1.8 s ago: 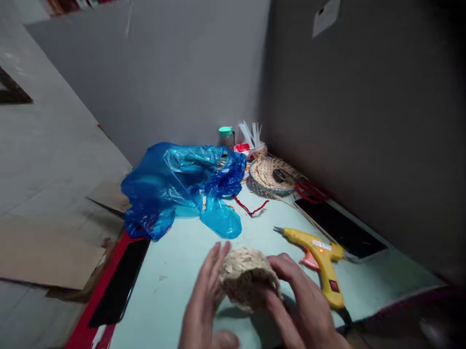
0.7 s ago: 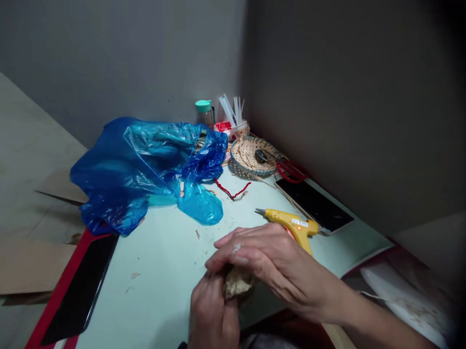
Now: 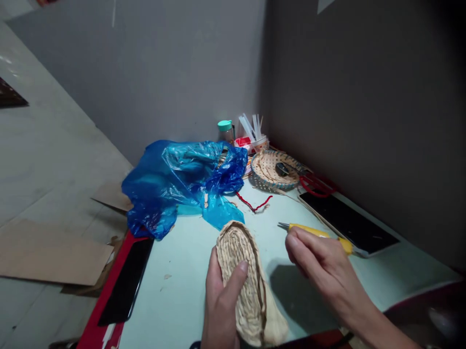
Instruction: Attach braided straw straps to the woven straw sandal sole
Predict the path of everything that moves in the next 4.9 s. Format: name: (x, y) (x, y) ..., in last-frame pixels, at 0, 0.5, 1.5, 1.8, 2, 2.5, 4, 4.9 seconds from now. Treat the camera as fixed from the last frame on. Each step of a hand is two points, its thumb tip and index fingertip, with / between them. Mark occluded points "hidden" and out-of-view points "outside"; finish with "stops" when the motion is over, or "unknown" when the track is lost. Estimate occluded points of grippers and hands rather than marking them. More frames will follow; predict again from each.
woven straw sandal sole with braided strap: (241, 281) (235, 271) (232, 290) (245, 281) (245, 276) (251, 266) (238, 283) (233, 270)
left hand: (246, 256)/(229, 237) (223, 256)/(221, 238) (226, 262)/(220, 245) (216, 253)/(232, 239) (223, 254)/(228, 237) (218, 252)/(223, 237) (221, 271)/(209, 249) (226, 268)/(214, 247)
right hand: (285, 238)/(301, 269) (283, 255)/(286, 271) (255, 254)/(270, 274) (257, 256)/(250, 234) (256, 264)/(246, 233) (257, 249)/(242, 223) (246, 278)/(246, 275) (244, 284)/(246, 293)

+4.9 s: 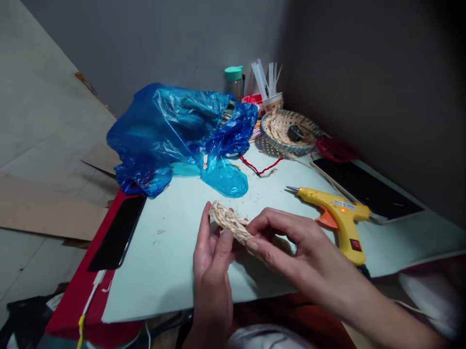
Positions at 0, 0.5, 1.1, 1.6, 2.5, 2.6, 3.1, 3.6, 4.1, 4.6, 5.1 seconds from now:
woven straw sandal sole with braided strap: (234, 226) (238, 241) (243, 253) (244, 245) (242, 252) (245, 253) (257, 252) (269, 300) (208, 221) (187, 166) (204, 182)
left hand: (228, 222)/(212, 205) (204, 220)/(223, 206) (214, 223)/(229, 207) (242, 249)/(235, 213) (252, 243)/(240, 225) (255, 244)/(243, 226) (260, 242)/(253, 224) unknown
right hand: (248, 239)/(250, 247) (268, 219)/(256, 220) (255, 238)/(269, 248) (264, 235)/(265, 241) (293, 199)/(293, 211) (294, 187)/(294, 198) (290, 129)/(285, 140) unknown

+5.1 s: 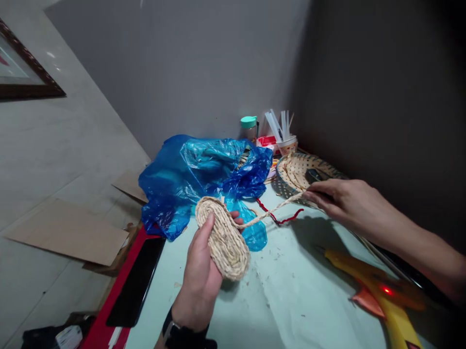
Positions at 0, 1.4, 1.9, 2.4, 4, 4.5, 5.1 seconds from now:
woven straw sandal sole with braided strap: (223, 238) (250, 255) (248, 238) (263, 265) (254, 238) (258, 260) (192, 223)
left hand: (216, 213)/(225, 209) (253, 231)/(246, 219) (250, 234)/(248, 222) (250, 226)/(250, 225) (244, 222)/(240, 217) (255, 234)/(245, 227) (183, 223)/(185, 211)

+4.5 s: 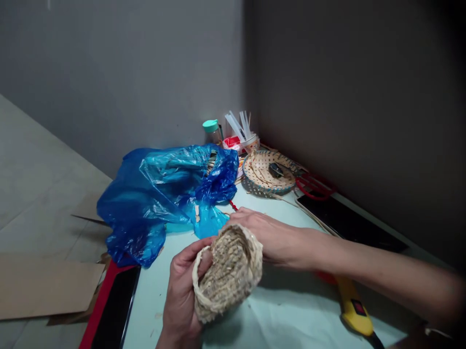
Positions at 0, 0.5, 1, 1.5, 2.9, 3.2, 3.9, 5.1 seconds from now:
woven straw sandal sole with braided strap: (228, 271) (156, 252) (44, 327) outside (177, 327) (190, 335) (239, 280) (225, 240)
left hand: (219, 249)/(213, 240) (150, 250)/(150, 237) (68, 314)/(59, 289) outside (148, 326)/(148, 301) (163, 329)/(163, 307) (229, 268)/(216, 244) (227, 240)/(206, 233)
right hand: (229, 254)/(229, 257) (253, 236)/(271, 249) (289, 322)/(295, 332) outside outside unknown

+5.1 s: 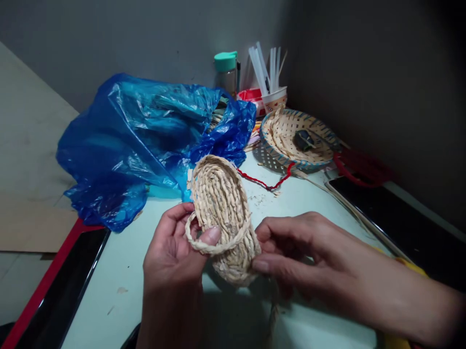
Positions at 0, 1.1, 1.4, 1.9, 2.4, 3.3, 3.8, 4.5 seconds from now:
woven straw sandal sole with braided strap: (222, 219) (246, 224) (236, 258) (244, 264) (249, 284) (266, 283) (260, 273) (245, 261)
left hand: (225, 221)/(195, 205) (238, 222)/(227, 207) (226, 219)/(205, 195) (244, 233)/(222, 220) (242, 249)/(222, 246) (260, 250)/(254, 237) (249, 244)/(241, 230) (240, 235)/(235, 221)
right hand: (247, 263)/(272, 278) (285, 224)/(303, 240) (278, 240)/(281, 257) (288, 237)/(284, 262) (287, 245)/(286, 267) (291, 220)/(295, 243) (322, 185)/(324, 216) (277, 225)/(265, 222)

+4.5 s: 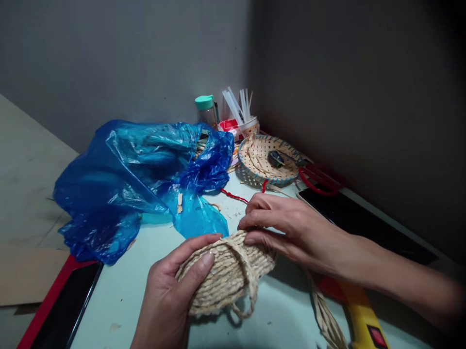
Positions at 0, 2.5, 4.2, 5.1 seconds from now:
woven straw sandal sole with braided strap: (226, 273) (137, 264) (208, 255) (154, 289)
red-handled scissors: (317, 177) (317, 177) (305, 173) (237, 276)
left hand: (221, 251)/(219, 238) (71, 242)/(96, 223) (204, 217)/(205, 222) (143, 249)/(166, 240)
right hand: (247, 238)/(241, 236) (323, 232)/(319, 217) (272, 139)/(269, 148) (256, 278)/(226, 280)

